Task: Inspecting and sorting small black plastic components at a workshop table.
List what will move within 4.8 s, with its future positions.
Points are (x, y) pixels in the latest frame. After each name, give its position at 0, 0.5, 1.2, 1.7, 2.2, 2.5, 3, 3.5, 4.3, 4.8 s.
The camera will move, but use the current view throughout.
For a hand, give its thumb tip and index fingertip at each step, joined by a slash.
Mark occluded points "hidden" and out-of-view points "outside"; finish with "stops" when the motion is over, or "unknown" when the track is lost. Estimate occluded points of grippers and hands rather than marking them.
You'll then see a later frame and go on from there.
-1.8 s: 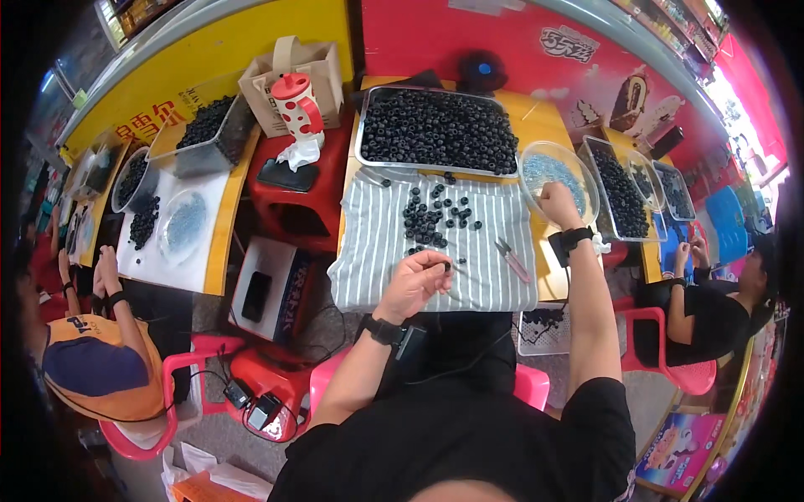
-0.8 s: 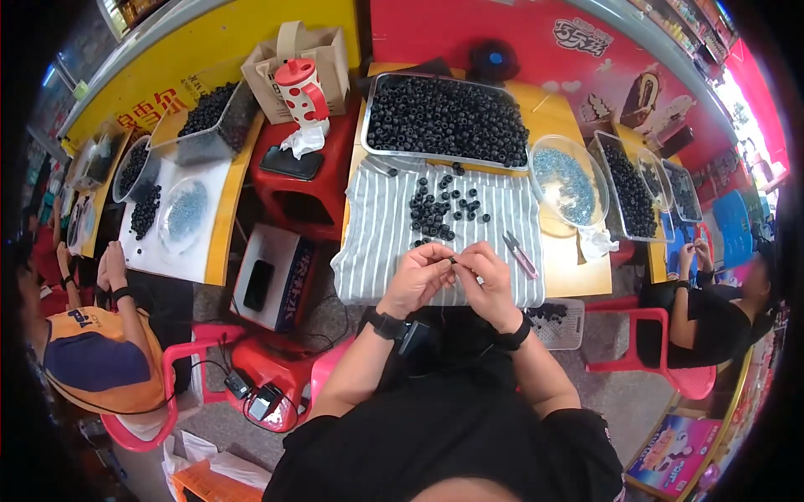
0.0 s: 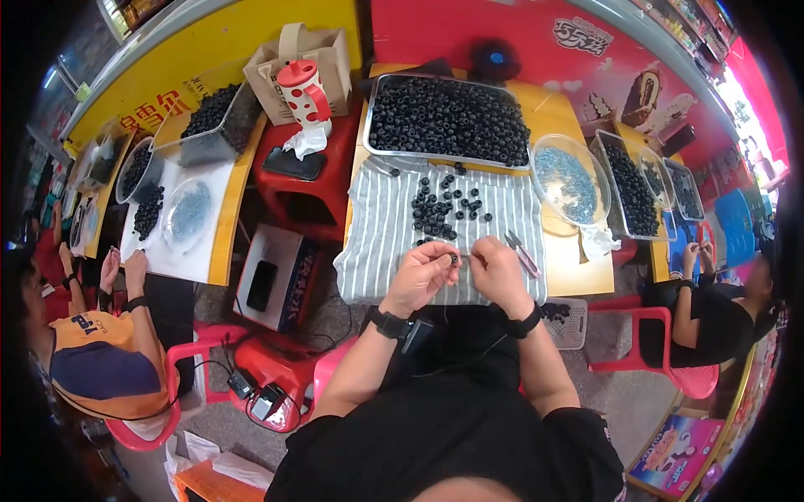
small black plastic ring: (454, 260) (456, 261) (457, 269) (454, 277) hidden hidden hidden hidden hidden hidden
left hand: (445, 258)/(455, 253) (446, 261)/(453, 252) (453, 268)/(460, 241) (451, 276)/(464, 250) (445, 266)/(460, 261) (415, 253)/(432, 271) (419, 249)/(432, 268) stops
right hand: (475, 256)/(472, 249) (466, 267)/(466, 264) (459, 279)/(455, 263) (455, 284)/(449, 274) (628, 197)/(633, 190) (545, 225)/(547, 216) (451, 237)/(449, 233) (474, 253)/(479, 249) (554, 193)/(554, 189) (469, 269)/(469, 260)

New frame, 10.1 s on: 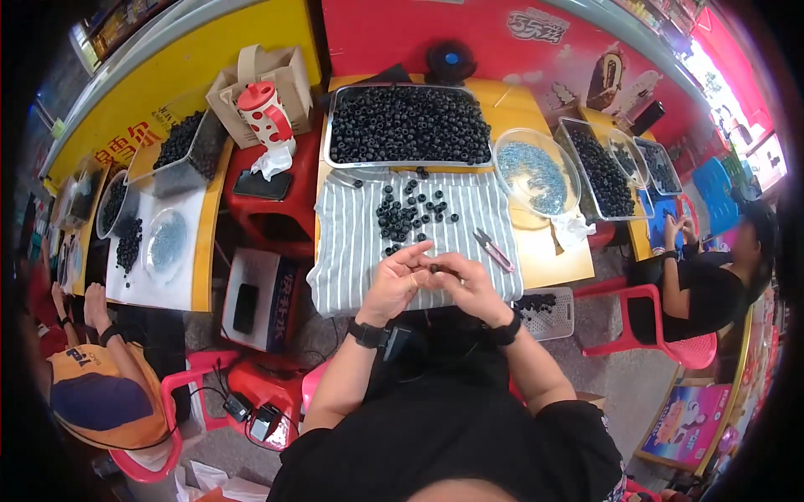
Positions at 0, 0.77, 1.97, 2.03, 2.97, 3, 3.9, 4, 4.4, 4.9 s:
pinch of tiny light blue parts: hidden hidden hidden hidden (469, 229) (463, 234) (440, 239) stops
left hand: (423, 270)/(430, 244) (418, 268)/(427, 262) (420, 267)/(426, 258) (420, 267)/(426, 257) (419, 267)/(426, 258) (419, 267)/(426, 257) (417, 266)/(426, 255) (419, 268)/(426, 258) (422, 272)/(430, 262) (422, 282)/(428, 272)
right hand: (440, 274)/(433, 262) (476, 223)/(476, 212) (519, 187)/(509, 165) (516, 184)/(505, 164) (479, 230)/(469, 221) (469, 241)/(458, 231) (453, 261)/(450, 255) (448, 266)/(449, 261) (436, 276)/(438, 273) (432, 283)/(441, 282)

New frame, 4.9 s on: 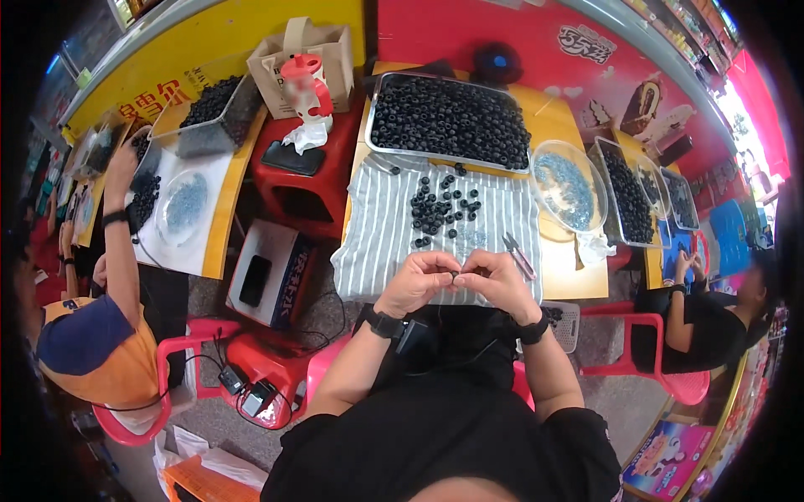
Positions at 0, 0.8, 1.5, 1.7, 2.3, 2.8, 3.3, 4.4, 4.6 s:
small black plastic ring: hidden hidden hidden hidden hidden hidden hidden (474, 214) (463, 254)
left hand: (448, 277)/(456, 268) (445, 263)/(451, 252) (442, 262)/(449, 252) (444, 264)/(451, 253) (446, 267)/(452, 255) (451, 274)/(460, 243) (450, 268)/(465, 246) (448, 266)/(458, 261) (450, 264)/(457, 250)
right hand: (458, 280)/(467, 280) (452, 202)/(450, 200) (477, 248)/(482, 247) (473, 272)/(474, 267) (460, 272)/(462, 270) (458, 286)/(451, 271) (491, 267)/(491, 255) (475, 220)/(475, 213) (467, 261)/(467, 250)

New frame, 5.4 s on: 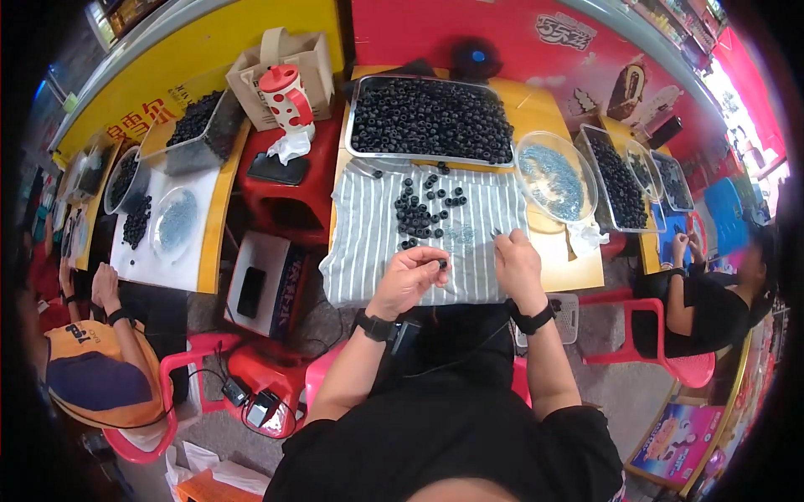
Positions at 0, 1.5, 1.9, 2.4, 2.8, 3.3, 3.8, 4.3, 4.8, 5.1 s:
right hand: (500, 252)/(502, 249) (459, 239)/(457, 233) (427, 196)/(417, 194) (427, 218)/(425, 215) (425, 219)/(425, 213) (456, 231)/(458, 229) (444, 273)/(446, 265) (441, 273)/(447, 268) (440, 281)/(435, 271) (441, 280)/(437, 269)

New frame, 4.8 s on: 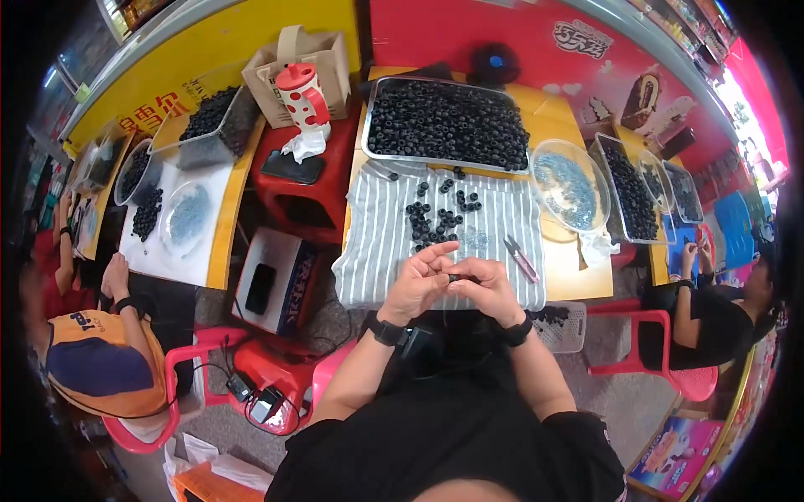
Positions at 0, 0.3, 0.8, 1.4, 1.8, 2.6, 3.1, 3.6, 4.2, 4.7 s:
small black plastic ring: hidden hidden hidden hidden (454, 259) (462, 270) stops
left hand: (448, 279)/(455, 245) (446, 272)/(458, 247) (448, 275)/(457, 272) (444, 266)/(448, 266) (438, 255)/(442, 252) (457, 272)/(462, 261) (456, 274)/(460, 267) (458, 279)/(463, 271) stops
right hand: (452, 285)/(448, 275) (454, 285)/(450, 274) (627, 215)/(636, 203) (456, 244)/(459, 238) (472, 253)/(471, 247) (466, 278)/(465, 266) (469, 274)/(467, 269) (472, 279)/(470, 278) (472, 277)/(469, 274) (477, 279)/(477, 276)

